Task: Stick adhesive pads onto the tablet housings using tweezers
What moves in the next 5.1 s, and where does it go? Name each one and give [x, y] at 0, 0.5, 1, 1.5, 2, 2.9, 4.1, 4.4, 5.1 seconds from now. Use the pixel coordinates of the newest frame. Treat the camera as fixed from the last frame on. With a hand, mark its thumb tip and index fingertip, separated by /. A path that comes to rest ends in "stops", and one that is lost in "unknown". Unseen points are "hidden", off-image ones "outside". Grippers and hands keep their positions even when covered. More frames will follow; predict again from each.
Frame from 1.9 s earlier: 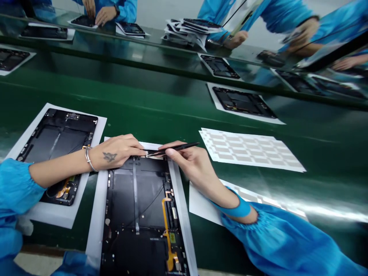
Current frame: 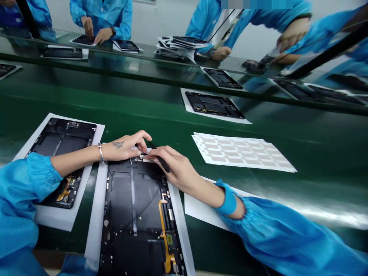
black tweezers: [159, 157] [216, 158] [221, 185] [219, 182] [215, 181] [329, 205] [282, 188] [287, 190] [205, 148]
black tablet housing on white liner: [141, 219] [140, 214] [124, 70] [47, 80] stops
black tablet housing on white liner: [214, 106] [214, 106] [214, 106] [231, 87] [225, 80] hidden [141, 211] stops
small pale adhesive pad: hidden hidden hidden hidden hidden hidden [251, 195] [252, 195] [175, 164]
left hand: [141, 154]/[151, 144] [134, 153]/[129, 153] [91, 56]/[88, 60] [180, 89]/[174, 81] [186, 68]/[177, 64] unknown
right hand: [158, 160]/[146, 158] [198, 159]/[189, 154] [223, 189]/[205, 174] [224, 186]/[204, 172] [224, 185]/[204, 174] [329, 202]/[289, 192] [278, 181]/[258, 189] [281, 183]/[263, 190] [204, 144]/[191, 154]

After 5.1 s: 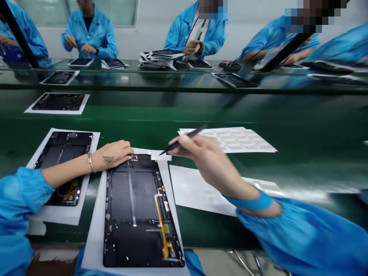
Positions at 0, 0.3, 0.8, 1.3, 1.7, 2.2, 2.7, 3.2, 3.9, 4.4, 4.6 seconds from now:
black tweezers: [183, 140] [159, 141] [159, 141] [158, 141] [158, 141] [161, 142] [154, 149] [153, 152] [166, 168] [177, 140] [165, 143]
small pale adhesive pad: [162, 157] [147, 158] stops
left hand: [131, 155]/[131, 155] [131, 157]/[134, 160] [133, 158]/[134, 161] [133, 158]/[134, 161] [132, 159]/[136, 160] [130, 157]/[136, 160] [130, 158]/[136, 160] [130, 158]/[136, 160] [131, 159]/[141, 160] [138, 159]/[153, 158] [133, 160]/[145, 159]
right hand: [179, 136]/[175, 147] [152, 136]/[156, 152] [152, 137]/[156, 150] [151, 138]/[156, 151] [151, 138]/[156, 152] [152, 140]/[154, 150] [146, 148]/[144, 155] [146, 151]/[141, 156] [159, 168]/[150, 165] [170, 137]/[163, 144] [159, 141]/[153, 149]

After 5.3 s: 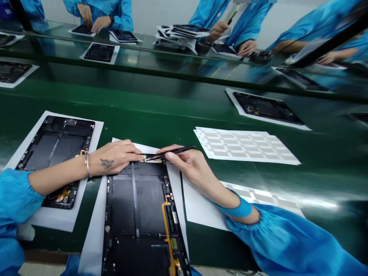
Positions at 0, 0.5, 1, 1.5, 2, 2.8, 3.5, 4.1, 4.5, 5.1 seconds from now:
black tweezers: [170, 153] [173, 152] [201, 151] [216, 154] [182, 166] [195, 145] [269, 131] outside outside outside
black tablet housing on white liner: [143, 217] [143, 217] [143, 217] [143, 217] [143, 217] [141, 212] [101, 77] [96, 72] stops
black tablet housing on white liner: [267, 109] [267, 109] [267, 109] [267, 109] [267, 109] [267, 109] [267, 109] [262, 84] [345, 74] [152, 172]
left hand: [131, 158]/[143, 161] [130, 158]/[143, 161] [134, 157]/[143, 158] [159, 155]/[158, 149] [135, 151]/[152, 140] [132, 146]/[127, 147] [130, 73]/[135, 65] [196, 97]/[200, 91] [192, 87]/[191, 93] outside
right hand: [164, 153]/[156, 163] [166, 151]/[161, 163] [193, 149]/[185, 157] [200, 153]/[188, 148] [177, 167]/[163, 163] [184, 142]/[172, 140] [251, 135]/[235, 134] [332, 174]/[351, 162] outside outside/[339, 182]

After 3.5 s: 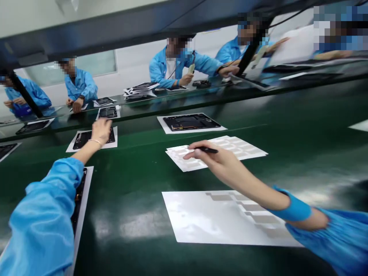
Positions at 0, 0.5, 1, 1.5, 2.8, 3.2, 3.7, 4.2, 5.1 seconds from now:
black tweezers: [202, 150] [260, 177] [284, 149] [311, 178] [261, 184] [250, 178] [245, 177] [255, 179] [144, 171]
black tablet housing on white liner: [92, 139] [52, 158] stops
black tablet housing on white liner: [191, 122] [193, 118] [182, 124] [135, 204] [137, 243] stops
small pale adhesive pad: hidden hidden hidden [230, 196] [230, 196] [230, 196] [230, 196] [230, 195] [141, 191]
left hand: [112, 130]/[114, 125] [169, 130]/[170, 125] [151, 130]/[154, 133] outside [216, 221]/[225, 211] [220, 216]/[233, 210] [222, 215]/[235, 212] [218, 213]/[235, 213] [123, 195]/[130, 193]
right hand: [192, 155]/[188, 156] [234, 172]/[222, 164] [262, 148]/[251, 138] [280, 170]/[270, 175] [250, 181]/[242, 184] [237, 177]/[237, 185] [231, 175]/[239, 189] [240, 175]/[241, 183] [135, 171]/[148, 181]

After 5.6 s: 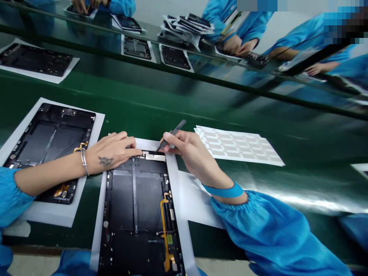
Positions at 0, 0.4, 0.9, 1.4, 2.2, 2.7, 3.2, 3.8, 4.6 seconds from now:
black tweezers: [171, 136] [170, 135] [170, 136] [170, 136] [169, 134] [176, 137] [166, 146] [191, 146] [190, 144]
left hand: [131, 154]/[138, 154] [131, 154]/[139, 155] [131, 154]/[138, 155] [131, 154]/[140, 154] [125, 152]/[140, 153] [125, 152]/[141, 153] [126, 153]/[139, 152] [127, 152]/[144, 153] [141, 153]/[156, 154]
right hand: [161, 132]/[167, 149] [160, 133]/[167, 149] [160, 133]/[166, 148] [160, 132]/[166, 148] [159, 132]/[163, 145] [168, 133]/[162, 141] [156, 146]/[153, 155] [183, 143]/[175, 151] [183, 140]/[176, 146]

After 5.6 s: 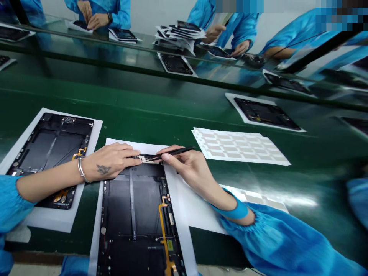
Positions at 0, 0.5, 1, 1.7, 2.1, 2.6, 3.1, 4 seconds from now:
black tweezers: [170, 154] [197, 143] [174, 163] [156, 163] [156, 163] [265, 73] [309, 101] outside
black tablet housing on white liner: [139, 217] [139, 217] [139, 217] [139, 217] [139, 217] [135, 184] [76, 59] [113, 72]
black tablet housing on white liner: [266, 113] [266, 113] [266, 113] [266, 113] [266, 113] [266, 113] [252, 92] [129, 195]
small pale adhesive pad: [151, 160] [151, 160] [151, 160] [151, 145] [151, 137] [151, 126] hidden hidden
left hand: [125, 160]/[141, 163] [138, 155]/[143, 154] [151, 153]/[157, 147] [133, 153]/[147, 146] [132, 153]/[148, 144] [128, 113]/[120, 117] [58, 42]/[70, 64] [111, 258]/[151, 265]
right hand: [161, 154]/[155, 163] [189, 142]/[180, 145] [168, 163]/[155, 157] [154, 164]/[140, 159] [156, 164]/[143, 162] [241, 81]/[237, 76] [200, 94]/[207, 88] outside

